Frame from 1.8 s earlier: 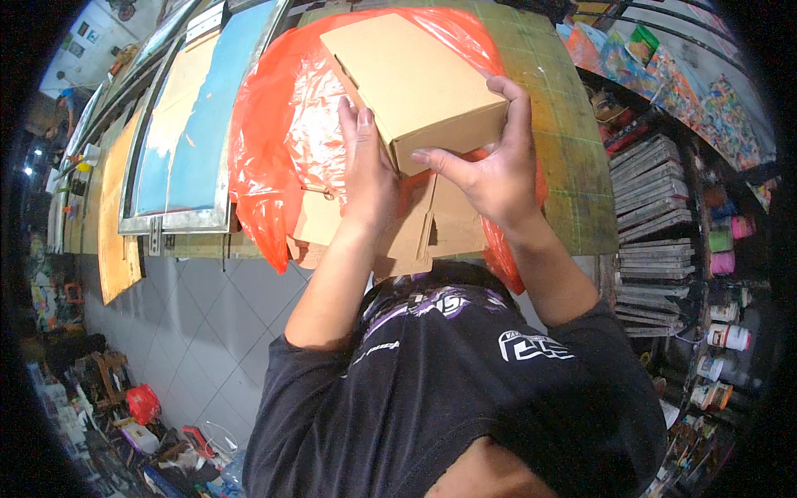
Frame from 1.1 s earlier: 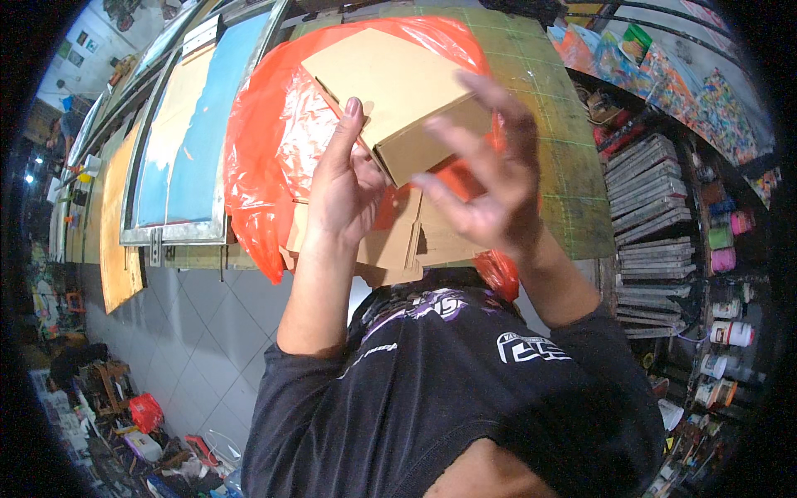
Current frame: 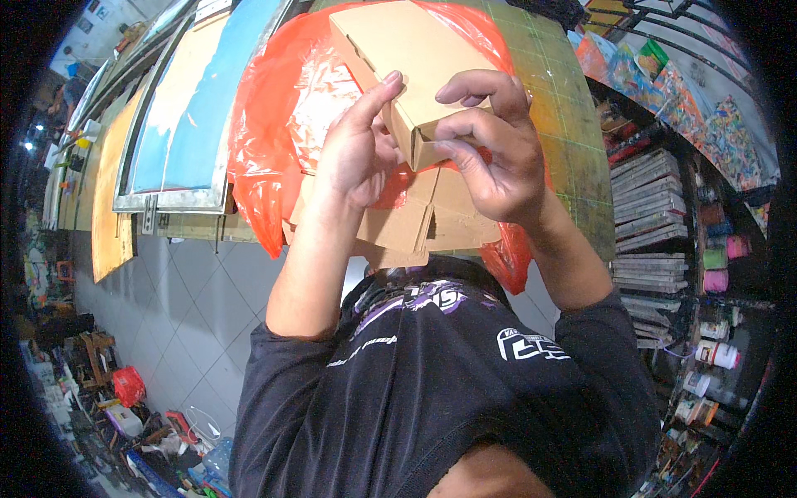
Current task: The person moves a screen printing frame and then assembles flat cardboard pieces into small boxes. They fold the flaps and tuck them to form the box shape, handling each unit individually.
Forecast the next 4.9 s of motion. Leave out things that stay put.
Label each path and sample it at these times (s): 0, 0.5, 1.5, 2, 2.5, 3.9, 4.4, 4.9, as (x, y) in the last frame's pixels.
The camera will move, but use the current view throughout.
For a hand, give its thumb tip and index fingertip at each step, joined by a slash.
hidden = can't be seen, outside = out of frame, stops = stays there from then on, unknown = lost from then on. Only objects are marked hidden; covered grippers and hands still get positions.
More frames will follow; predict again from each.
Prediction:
brown cardboard folding box: (417, 72) (399, 57) (404, 97) (409, 83) (383, 70) (416, 63) (436, 69) (442, 61)
left hand: (389, 77)/(406, 81) (394, 75)/(397, 76) (410, 107)/(391, 67) (345, 42)/(354, 34) (335, 13)/(348, 18) (331, 15)/(324, 3) (328, 35)/(330, 26) (323, 33)/(330, 22)
right hand: (446, 144)/(449, 136) (436, 141)/(454, 126) (411, 74)/(447, 23) (403, 38)/(421, 22) (424, 149)/(421, 112) (439, 138)/(443, 120) (473, 157)/(470, 141) (484, 159)/(481, 149)

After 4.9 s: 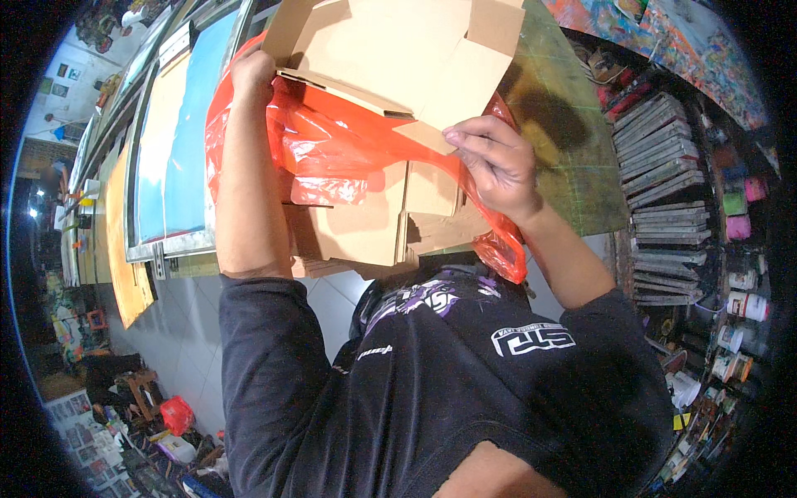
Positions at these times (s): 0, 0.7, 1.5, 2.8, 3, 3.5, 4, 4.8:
brown cardboard folding box: (396, 52) (394, 55) (400, 55) (361, 82) (356, 86) (352, 76) stops
left hand: (276, 52)/(282, 38) (278, 52)/(280, 39) (384, 115)/(401, 101) (376, 176)/(386, 137) (381, 169)/(396, 130) (369, 173)/(380, 149) (366, 185)/(392, 152) (356, 154)/(387, 141)
right hand: (456, 150)/(448, 140) (450, 156)/(444, 143) (458, 151)/(455, 134) (443, 178)/(435, 161) (436, 162)/(435, 146) (431, 162)/(431, 147) (442, 186)/(429, 169) (435, 173)/(433, 161)

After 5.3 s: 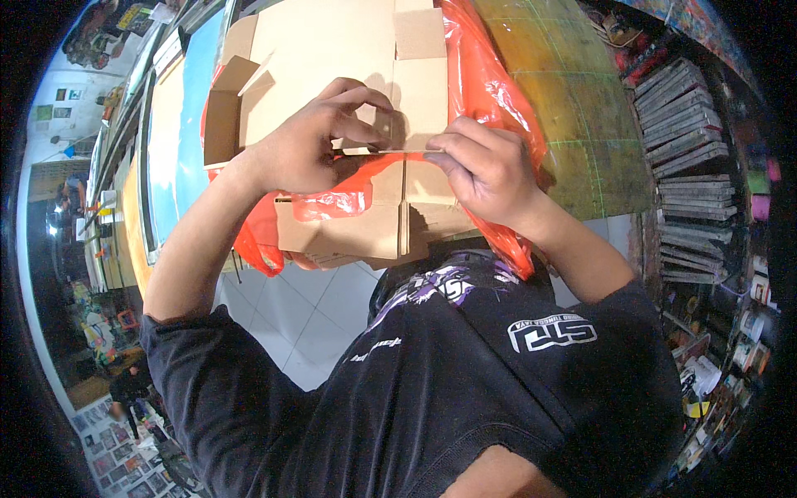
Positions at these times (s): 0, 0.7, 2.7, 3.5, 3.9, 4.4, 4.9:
brown cardboard folding box: (334, 68) (330, 69) (296, 84) (294, 78) (296, 83) (290, 83) (290, 86)
left hand: (348, 160)/(385, 147) (346, 155)/(372, 138) (357, 156)/(312, 144) (360, 150)/(320, 135) (355, 152)/(318, 135) (327, 166)/(335, 136) (334, 159)/(339, 141)
right hand: (432, 160)/(434, 146) (432, 155)/(427, 146) (379, 145)/(371, 138) (370, 142)/(370, 136) (404, 146)/(395, 140) (406, 148)/(402, 139) (426, 131)/(420, 126)

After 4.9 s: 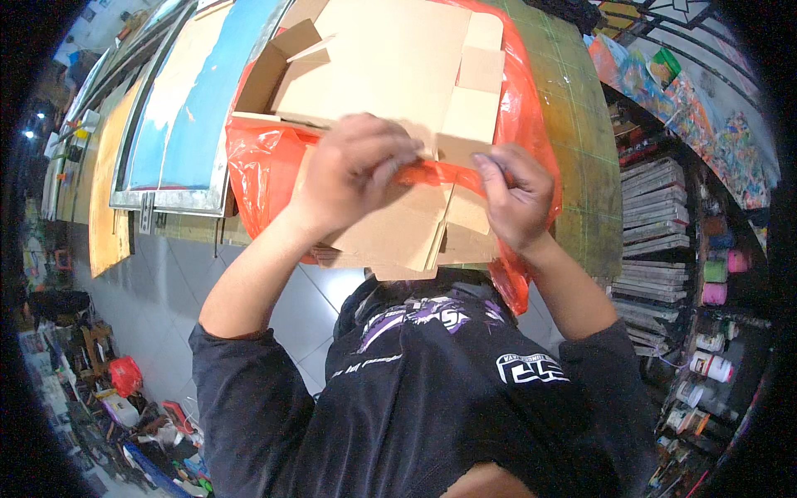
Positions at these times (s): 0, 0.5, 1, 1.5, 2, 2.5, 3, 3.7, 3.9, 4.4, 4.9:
brown cardboard folding box: (380, 75) (366, 136) (360, 128) (368, 112) (363, 125) (357, 143) (348, 152) (365, 144) (354, 141) (349, 137) (324, 146)
left hand: (395, 159)/(414, 145) (221, 149)/(204, 128) (234, 181)/(229, 155) (393, 186)/(385, 145) (373, 221)/(398, 175) (419, 220)/(416, 186) (415, 241)/(419, 189) (406, 264)/(387, 206) (414, 268)/(389, 205) (249, 165)/(238, 162) (243, 173)/(253, 171)
right hand: (477, 165)/(476, 159) (475, 236)/(454, 221) (493, 232)/(477, 215) (498, 222)/(486, 203) (482, 224)/(476, 208) (483, 221)/(475, 207) (475, 201)/(474, 191) (449, 227)/(453, 212) (457, 231)/(442, 210) (502, 164)/(483, 109) (369, 207)/(345, 196)

